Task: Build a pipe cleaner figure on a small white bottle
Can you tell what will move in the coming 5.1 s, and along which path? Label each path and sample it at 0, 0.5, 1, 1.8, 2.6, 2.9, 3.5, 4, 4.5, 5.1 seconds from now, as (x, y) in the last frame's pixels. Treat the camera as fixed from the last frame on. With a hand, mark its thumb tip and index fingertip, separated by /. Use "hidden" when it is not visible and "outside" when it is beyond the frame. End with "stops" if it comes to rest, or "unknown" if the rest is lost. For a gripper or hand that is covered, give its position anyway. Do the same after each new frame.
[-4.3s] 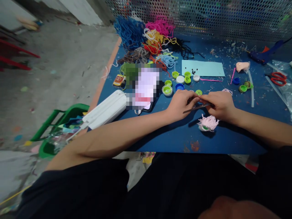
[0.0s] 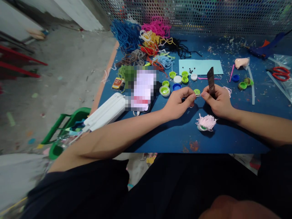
flat metal knife: (211, 83) (205, 79) (202, 86) (195, 98) (206, 94) (206, 91) (219, 79) (217, 80) (217, 80) (215, 93)
long pale pink yarn strand: (198, 96) (191, 90) (190, 88) (198, 101) (196, 99) (196, 97) (186, 102) stops
short pale pink yarn piece: hidden hidden hidden hidden hidden hidden (206, 85) (204, 85) (204, 85) (201, 93)
left hand: (200, 95)/(193, 101) (189, 89)/(187, 94) (189, 87)/(186, 93) (197, 106)/(189, 107) (195, 101)/(190, 106) (195, 97)/(190, 103) (169, 93)/(173, 84) (143, 87)/(145, 80) (141, 89)/(146, 83) (186, 97)/(186, 90)
right hand: (200, 93)/(203, 97) (209, 84)/(206, 89) (205, 88)/(202, 90) (199, 99)/(197, 103) (194, 101)/(202, 102) (196, 96)/(203, 99) (209, 81)/(209, 87) (206, 82)/(208, 87) (206, 82)/(208, 87) (202, 94)/(205, 95)

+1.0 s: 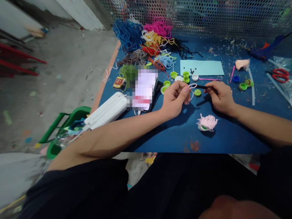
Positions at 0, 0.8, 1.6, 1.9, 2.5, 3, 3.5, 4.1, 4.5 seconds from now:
flat metal knife: (203, 87) (196, 98) (207, 94) (208, 91) (220, 80) (218, 81) (218, 81) (216, 93) (212, 97)
long pale pink yarn strand: (192, 88) (199, 101) (197, 99) (197, 97) (187, 102) stops
short pale pink yarn piece: hidden hidden hidden hidden (207, 85) (205, 86) (205, 86) (202, 93) (200, 99)
left hand: (191, 87)/(187, 93) (198, 106)/(190, 107) (196, 101)/(191, 106) (196, 97)/(191, 103) (170, 93)/(174, 85) (144, 87)/(147, 80) (142, 88)/(147, 83) (187, 97)/(188, 90) (196, 99)/(193, 98)
right hand: (206, 89)/(202, 90) (200, 99)/(198, 103) (195, 101)/(202, 102) (197, 96)/(204, 99) (211, 82)/(210, 87) (207, 83)/(209, 88) (208, 83)/(209, 88) (203, 94)/(206, 95) (198, 98)/(203, 97)

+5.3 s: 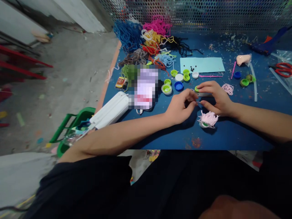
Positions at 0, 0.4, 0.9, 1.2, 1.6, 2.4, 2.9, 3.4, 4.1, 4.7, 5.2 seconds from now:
small white bottle with pink yarn hair: (208, 120) (208, 120) (212, 119) (216, 113) (197, 99) (195, 98) (196, 98) (194, 94) (191, 90) (203, 115) (211, 135)
flat metal knife: (204, 94) (196, 95) (196, 95) (196, 95) (196, 95) (196, 95) (196, 95) (196, 95) hidden hidden hidden
short pale pink yarn piece: (198, 102) (201, 96) (204, 88) (206, 83) (213, 79) (205, 96) (204, 95) hidden hidden hidden hidden
left hand: (193, 102)/(196, 101) (196, 103)/(195, 97) (205, 129)/(211, 109) (214, 124)/(214, 107) (198, 106)/(194, 91) (197, 104)/(193, 93) (198, 105)/(193, 94) (192, 100)/(191, 89) (189, 89)/(190, 85) (200, 127)/(195, 99) (204, 144)/(214, 129)
right hand: (201, 103)/(197, 93) (199, 102)/(194, 98) (204, 90)/(209, 77) (205, 84)/(210, 73) (213, 80)/(218, 73) (203, 101)/(201, 98) (203, 100)/(200, 98) (205, 92)/(209, 88) (199, 104)/(203, 95) (190, 100)/(188, 90) (155, 99)/(151, 73)

